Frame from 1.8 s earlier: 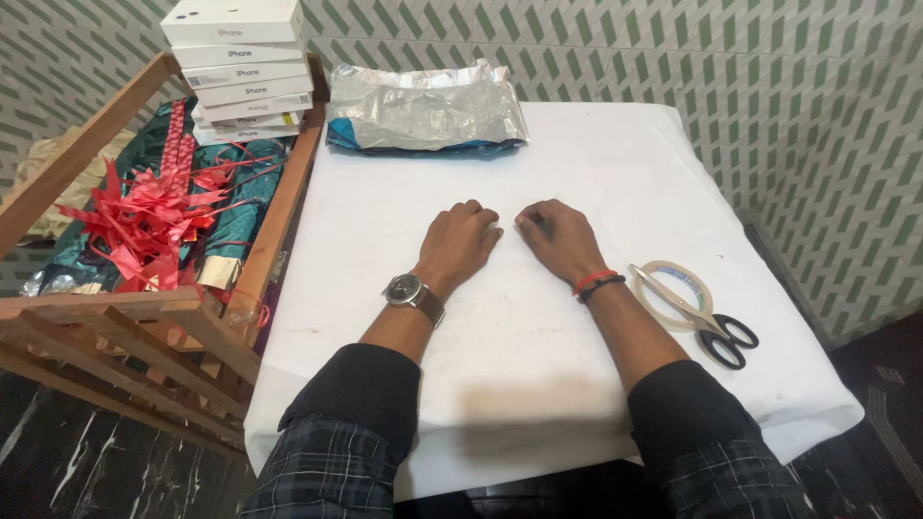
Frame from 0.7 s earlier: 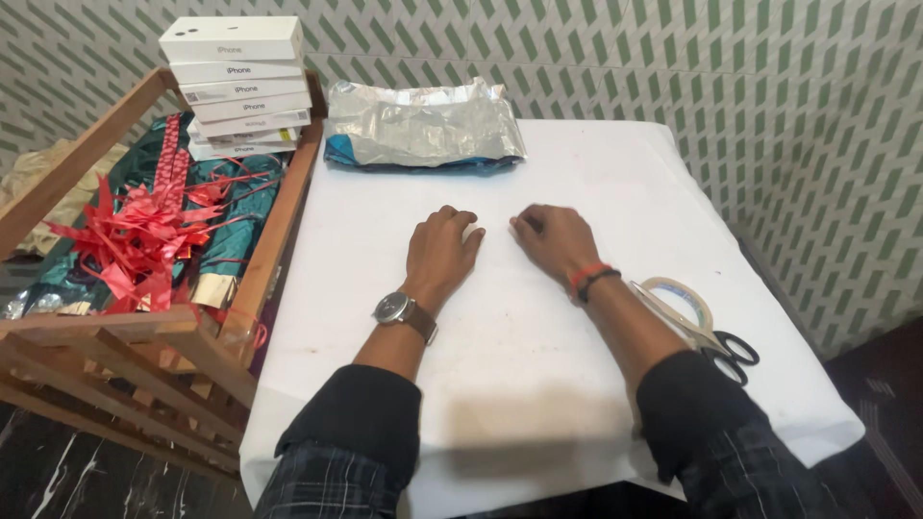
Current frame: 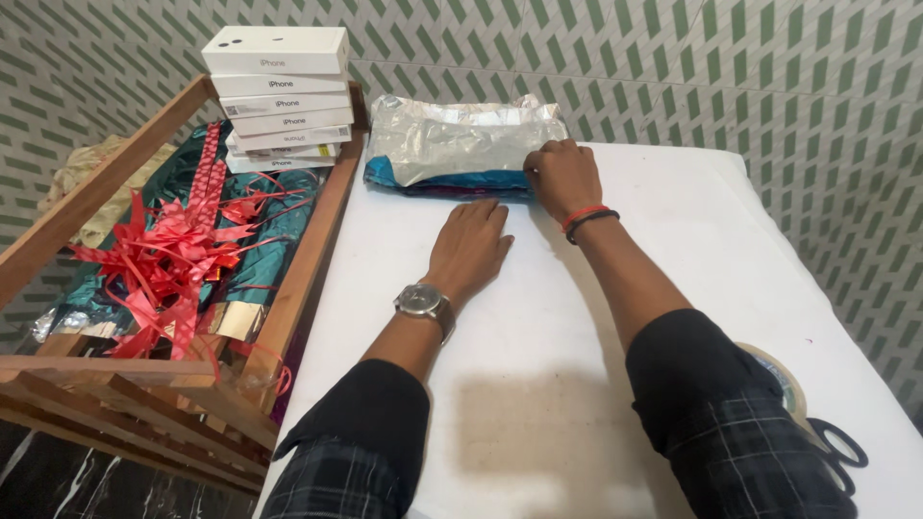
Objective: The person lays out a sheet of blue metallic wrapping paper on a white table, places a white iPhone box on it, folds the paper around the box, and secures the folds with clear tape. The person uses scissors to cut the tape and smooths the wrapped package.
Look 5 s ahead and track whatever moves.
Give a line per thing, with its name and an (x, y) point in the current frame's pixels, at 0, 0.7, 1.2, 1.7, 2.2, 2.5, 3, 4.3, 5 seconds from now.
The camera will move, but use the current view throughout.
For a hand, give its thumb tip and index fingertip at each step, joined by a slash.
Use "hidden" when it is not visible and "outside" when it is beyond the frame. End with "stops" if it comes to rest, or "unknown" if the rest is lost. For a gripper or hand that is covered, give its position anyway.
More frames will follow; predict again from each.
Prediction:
blue metallic wrapping sheet with silver back: (459, 151) (527, 172) (638, 277) (690, 312) (631, 348) (634, 346) (606, 341) (570, 321) (565, 319)
magenta metallic wrapping sheet with silver back: hidden (464, 143) (505, 159) (489, 145) (469, 143) (465, 144) (477, 157) stops
left hand: (508, 238)/(503, 210) (514, 225)/(479, 193) (512, 222)/(498, 194) (513, 220)/(468, 192) (494, 192)/(440, 156) (482, 194)/(450, 153) (494, 295)/(462, 270) (571, 412)/(577, 400) (576, 416)/(577, 413)
right hand: (534, 174)/(530, 173) (595, 244)/(583, 233) (787, 370)/(777, 342) (853, 436)/(846, 398) (664, 483)/(646, 448) (638, 476)/(620, 446) (578, 497)/(587, 447) (608, 433)/(619, 423) (617, 439)/(603, 429)

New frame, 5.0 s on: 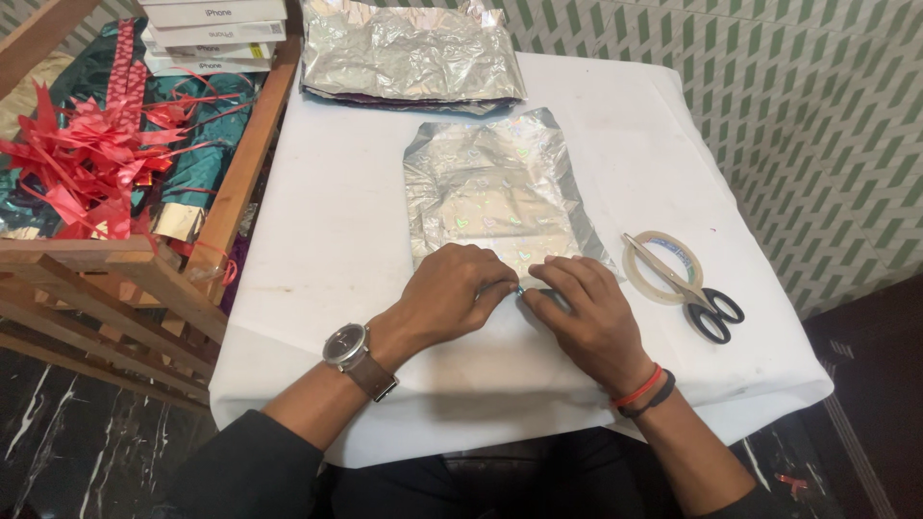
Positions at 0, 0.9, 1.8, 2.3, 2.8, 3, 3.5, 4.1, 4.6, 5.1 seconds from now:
blue metallic wrapping sheet with silver back: (499, 202) (490, 202) (489, 206) (489, 206) (499, 210) (505, 231) (487, 238) (491, 243) (474, 249) (475, 238)
left hand: (509, 287)/(510, 286) (502, 289)/(500, 279) (542, 216)/(545, 201) (534, 214)/(530, 214) (530, 275)/(518, 218) (519, 303)/(517, 249) (523, 399)/(497, 297) (518, 408)/(489, 299) (507, 359)/(483, 281) (566, 212)/(549, 174)
right hand: (542, 303)/(531, 293) (583, 272)/(586, 263) (552, 210)/(544, 207) (544, 226)/(538, 205) (644, 190)/(644, 220) (717, 177)/(727, 179) (471, 258)/(474, 211) (504, 180)/(527, 138) (545, 370)/(549, 298) (550, 375)/(561, 297)

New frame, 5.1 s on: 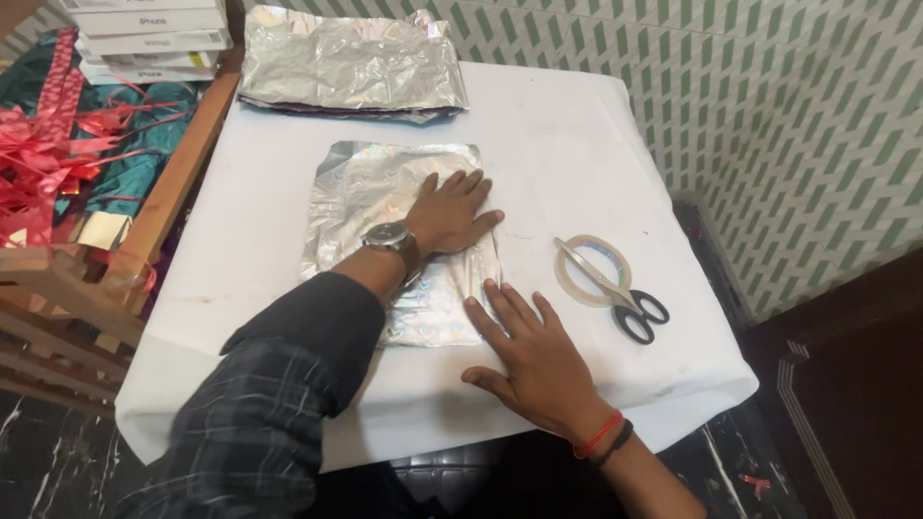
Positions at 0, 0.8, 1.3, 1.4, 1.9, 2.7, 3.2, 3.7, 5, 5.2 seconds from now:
blue metallic wrapping sheet with silver back: (399, 242) (406, 245) (412, 240) (422, 240) (423, 238) (445, 259) (451, 258) (403, 286) (422, 239) (429, 243)
left hand: (497, 217)/(485, 180) (496, 238)/(481, 199) (502, 194)/(476, 151) (501, 199)/(478, 151) (440, 311)/(446, 258) (402, 272)/(396, 230) (379, 186)/(366, 161) (247, 231)/(268, 185) (331, 186)/(300, 134) (352, 188)/(321, 134)
right hand: (461, 377)/(475, 299) (465, 374)/(484, 305) (467, 372)/(488, 305) (470, 370)/(492, 304) (417, 412)/(429, 326) (398, 422)/(408, 336) (401, 419)/(407, 338) (497, 309)/(512, 301) (481, 355)/(510, 290) (417, 400)/(428, 329)

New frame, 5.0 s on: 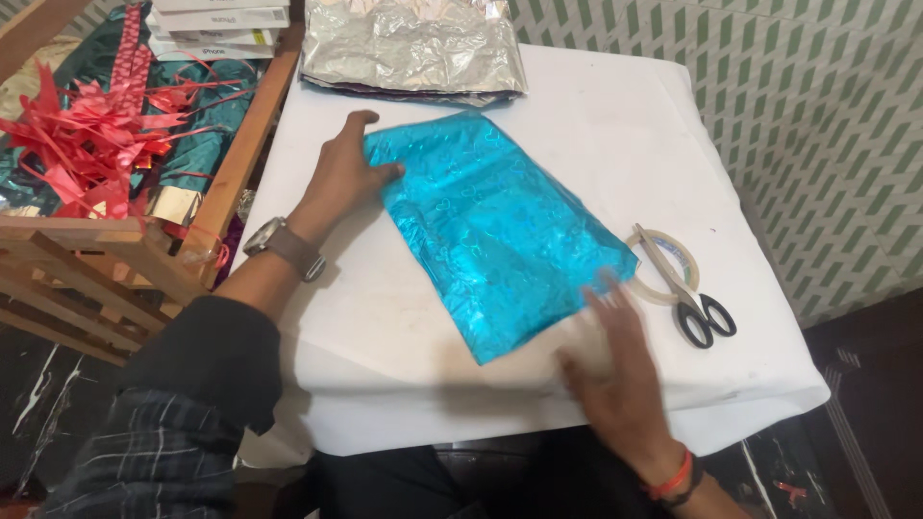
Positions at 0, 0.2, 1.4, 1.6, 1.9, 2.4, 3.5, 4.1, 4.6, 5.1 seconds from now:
blue metallic wrapping sheet with silver back: (498, 231) (507, 236) (512, 230) (512, 230) (497, 229) (491, 229) (444, 284) (449, 279) (460, 265) (473, 254)
left hand: (400, 173)/(372, 120) (425, 176)/(398, 121) (418, 174)/(405, 146) (415, 162)/(399, 134) (457, 247)/(443, 199) (429, 201)/(403, 160) (471, 184)/(471, 168) (472, 160)/(489, 151) (481, 126)/(498, 97) (523, 192)/(515, 167)
right hand: (563, 353)/(598, 287) (495, 394)/(507, 323) (444, 412)/(458, 324) (444, 412)/(458, 324) (439, 415)/(451, 325) (429, 426)/(442, 332) (507, 419)/(523, 338) (511, 412)/(525, 336) (513, 409)/(530, 333) (524, 386)/(563, 312)

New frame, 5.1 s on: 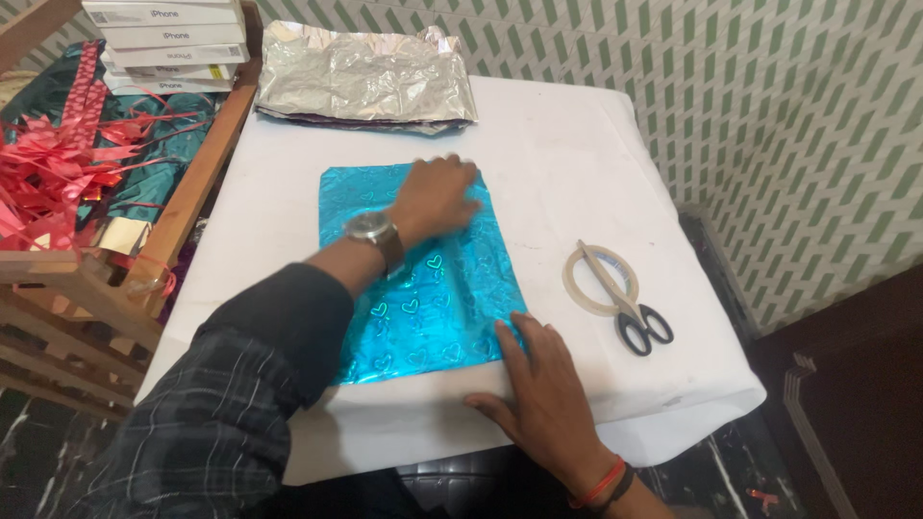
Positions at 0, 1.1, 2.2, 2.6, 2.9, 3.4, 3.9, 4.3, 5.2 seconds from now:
left hand: (473, 207)/(465, 183) (488, 188)/(471, 168) (472, 162)/(476, 159) (472, 153)/(475, 150) (475, 145)/(478, 142) (479, 156)/(480, 152) (467, 135)/(469, 126) (461, 139)/(474, 140) (446, 140)/(447, 139)

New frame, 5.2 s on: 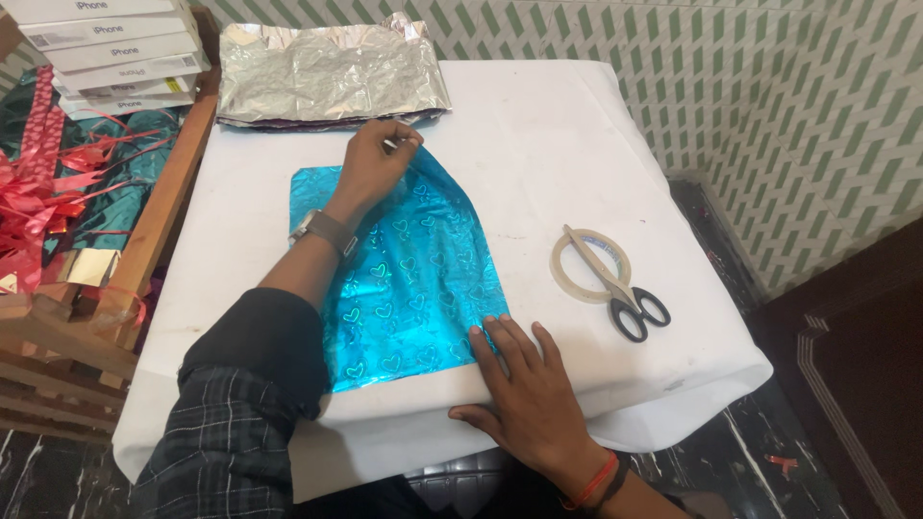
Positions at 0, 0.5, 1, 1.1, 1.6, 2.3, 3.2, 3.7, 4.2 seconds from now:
blue metallic wrapping sheet with silver back: (399, 268) (398, 274) (395, 276) (394, 277) (401, 269) (404, 253) (420, 254) (410, 250) (425, 254)
left hand: (414, 141)/(415, 140) (389, 154)/(391, 153) (387, 160)/(394, 142) (390, 158)/(396, 139) (387, 120)/(376, 97) (483, 195)/(458, 156) (470, 270)/(467, 213) (420, 416)/(384, 320) (416, 431)/(375, 328)
right hand: (452, 412)/(476, 329) (454, 412)/(476, 330) (454, 411)/(477, 329) (454, 411)/(476, 330) (454, 409)/(476, 327) (463, 403)/(490, 326) (521, 369)/(535, 347) (412, 278)/(410, 225) (435, 192)/(457, 152)

